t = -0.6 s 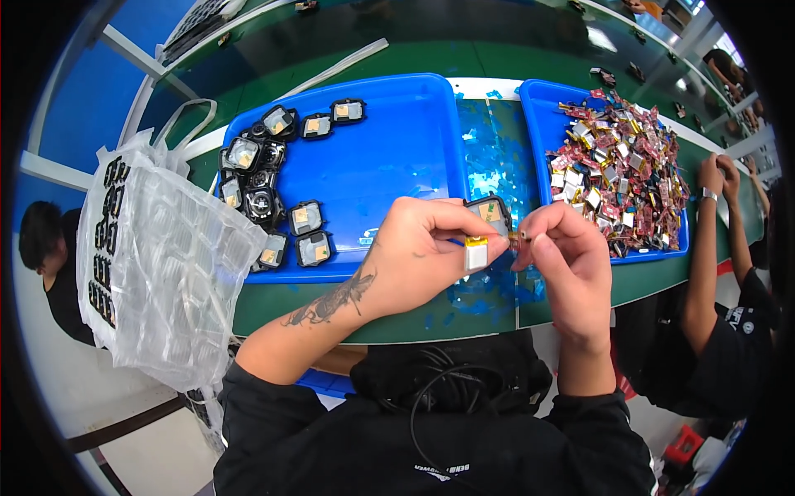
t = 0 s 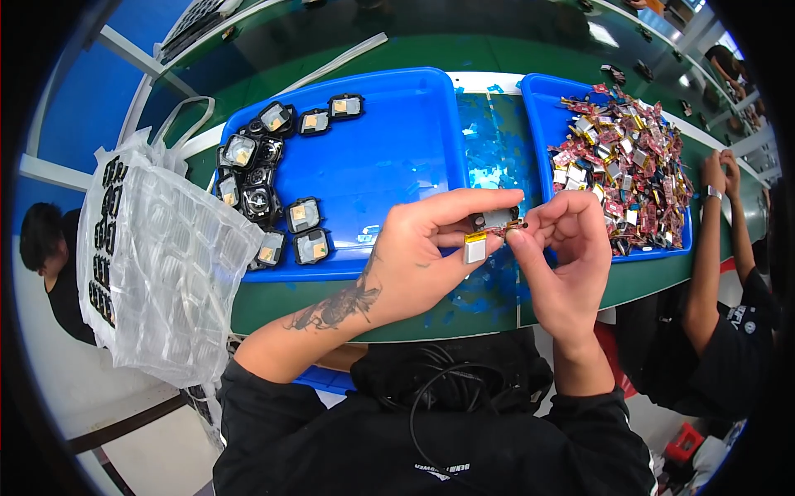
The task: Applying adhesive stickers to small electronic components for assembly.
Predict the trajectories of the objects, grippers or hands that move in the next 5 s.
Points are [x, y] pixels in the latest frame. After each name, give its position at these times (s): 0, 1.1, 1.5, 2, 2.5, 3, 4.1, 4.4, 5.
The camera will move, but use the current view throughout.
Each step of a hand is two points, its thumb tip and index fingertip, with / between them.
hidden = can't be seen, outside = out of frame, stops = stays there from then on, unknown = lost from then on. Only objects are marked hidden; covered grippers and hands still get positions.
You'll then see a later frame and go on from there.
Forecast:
red circuit board with silver battery: [489, 239] [483, 45] [536, 38] stops
black plastic watch casing: [494, 218] [368, 197] [486, 147] [465, 168] [452, 147] [478, 177] [469, 162] [462, 167] [472, 165]
red circuit board with silver battery: hidden hidden hidden hidden [608, 179] [518, 213] [531, 216] [517, 218] [552, 232]
left hand: [496, 247]/[509, 196] [373, 173]/[364, 169] [493, 188]/[491, 117] [461, 165]/[458, 141] [469, 186]/[491, 170] [501, 228]/[495, 212] [494, 205]/[502, 178] [494, 209]/[495, 191] [494, 215]/[500, 180]
right hand: [511, 234]/[541, 213] [472, 42]/[481, 29] [498, 159]/[490, 166] [639, 145]/[639, 140] [610, 175]/[611, 153] [526, 208]/[521, 209] [530, 189]/[527, 175] [521, 195]/[515, 179] [567, 184]/[555, 178]

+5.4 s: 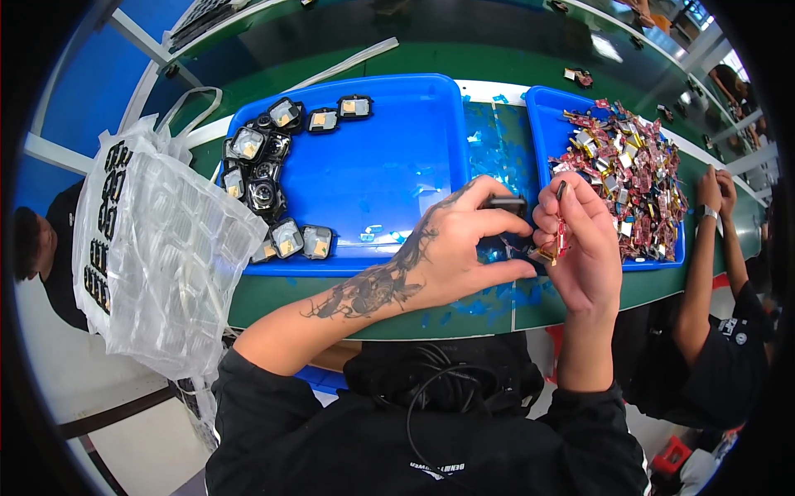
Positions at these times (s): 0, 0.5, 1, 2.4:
black plastic watch casing: [503, 205] [501, 208] [482, 202] [530, 224]
red circuit board with silver battery: [555, 241] [555, 237] [552, 222] hidden
left hand: [518, 270]/[524, 237] [518, 274]/[508, 252] [511, 256]/[508, 241] [511, 254]/[529, 202]
right hand: [570, 188]/[556, 182] [572, 190]/[558, 183] [600, 181]/[592, 176] [530, 247]/[538, 241]

